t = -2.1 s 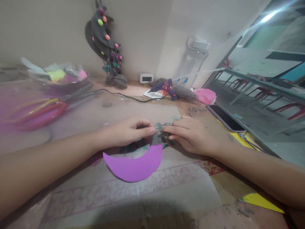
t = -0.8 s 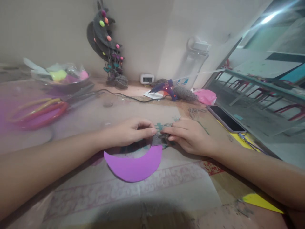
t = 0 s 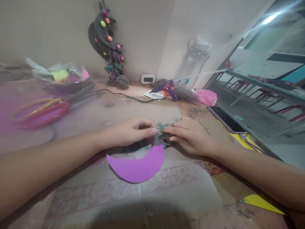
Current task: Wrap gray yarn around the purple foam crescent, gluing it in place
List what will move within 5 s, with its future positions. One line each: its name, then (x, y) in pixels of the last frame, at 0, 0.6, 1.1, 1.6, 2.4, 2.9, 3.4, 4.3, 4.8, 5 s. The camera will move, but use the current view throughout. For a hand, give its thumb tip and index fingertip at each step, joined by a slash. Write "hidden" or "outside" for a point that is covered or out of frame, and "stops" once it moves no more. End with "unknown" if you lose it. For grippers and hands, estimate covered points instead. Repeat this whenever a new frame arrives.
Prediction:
purple foam crescent with gray yarn: (140, 170) (139, 170) (141, 167) (140, 168) (140, 167) (139, 170) (141, 166) (147, 161) (148, 146) (150, 145)
small thread snips: (166, 137) (166, 137) (168, 133) (167, 135) (168, 134) (166, 136) (170, 122) (168, 113) (161, 112) (161, 113)
left hand: (159, 132)/(152, 140) (160, 132)/(151, 140) (160, 131)/(153, 139) (160, 131)/(153, 140) (160, 131)/(153, 139) (160, 132)/(152, 141) (159, 131)/(153, 139) (159, 124)/(151, 134) (153, 111)/(148, 122) (152, 111)/(147, 121)
right hand: (170, 138)/(163, 133) (170, 138)/(164, 133) (173, 135)/(165, 129) (172, 136)/(164, 131) (173, 135)/(165, 131) (171, 139)/(163, 132) (175, 125)/(167, 119) (172, 116)/(165, 109) (166, 112)/(159, 106) (162, 127)/(155, 108)

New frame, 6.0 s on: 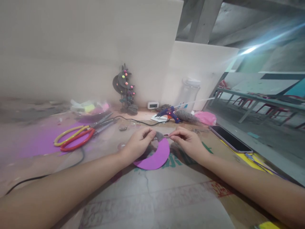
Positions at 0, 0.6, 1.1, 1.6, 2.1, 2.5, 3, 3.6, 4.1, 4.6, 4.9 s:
blue hot glue gun: (168, 113) (168, 113) (168, 113) (168, 113) (168, 113) (167, 113) (176, 111) (189, 137) (188, 140) stops
right hand: (171, 137)/(169, 139) (173, 137)/(169, 142) (168, 144)/(167, 134) (163, 147)/(167, 152) (178, 121)/(179, 116) (167, 119)/(169, 114) (173, 118)/(174, 120) (184, 143)/(182, 144) (180, 146)/(184, 146) stops

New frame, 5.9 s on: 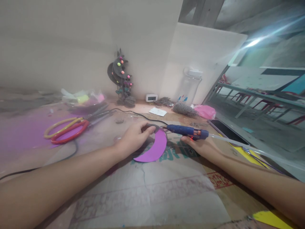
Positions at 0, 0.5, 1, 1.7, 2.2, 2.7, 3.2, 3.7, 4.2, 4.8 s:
purple foam crescent with gray yarn: (157, 149) (158, 150) (158, 151) (158, 151) (159, 153) (159, 156) (158, 156) (160, 158) (160, 161) (162, 164)
blue hot glue gun: (187, 132) (187, 107) (166, 106) stops
left hand: (154, 128)/(154, 132) (155, 128)/(154, 133) (156, 128)/(154, 133) (157, 128)/(155, 133) (157, 130)/(155, 135) (159, 133)/(157, 139) (158, 133)/(158, 137) (160, 134)/(158, 140) (160, 137)/(158, 143) (162, 138)/(158, 144)
right hand: (180, 137)/(180, 138) (182, 111)/(180, 115) (167, 108)/(168, 108) (172, 121)/(170, 118) (168, 133)/(165, 126) (171, 127)/(169, 122) (170, 135)/(167, 123) (169, 136)/(167, 131) (168, 133)/(169, 136) (167, 134)/(168, 138)

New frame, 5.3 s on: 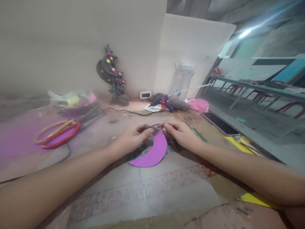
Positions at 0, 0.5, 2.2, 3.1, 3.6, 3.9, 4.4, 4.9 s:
purple foam crescent with gray yarn: (157, 153) (161, 133) (166, 127) (164, 123) stops
blue hot glue gun: (161, 101) (161, 101) hidden (179, 133) stops
left hand: (155, 129)/(154, 135) (150, 124)/(147, 117) (150, 125)/(146, 134) (149, 123)/(142, 132) stops
right hand: (164, 125)/(161, 130) (162, 138)/(163, 138) unknown

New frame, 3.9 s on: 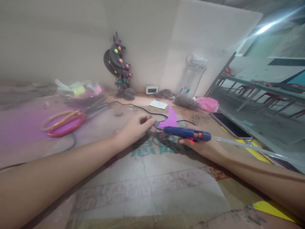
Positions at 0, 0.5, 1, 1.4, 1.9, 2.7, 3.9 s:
blue hot glue gun: (186, 133) (187, 133) (187, 133) (187, 132) (187, 131) (188, 129) (208, 101)
right hand: (178, 139)/(184, 140) (178, 139)/(185, 140) (179, 138)/(186, 139) (179, 138)/(185, 138) (179, 136)/(183, 137) (179, 134)/(180, 135) (203, 105)/(195, 116)

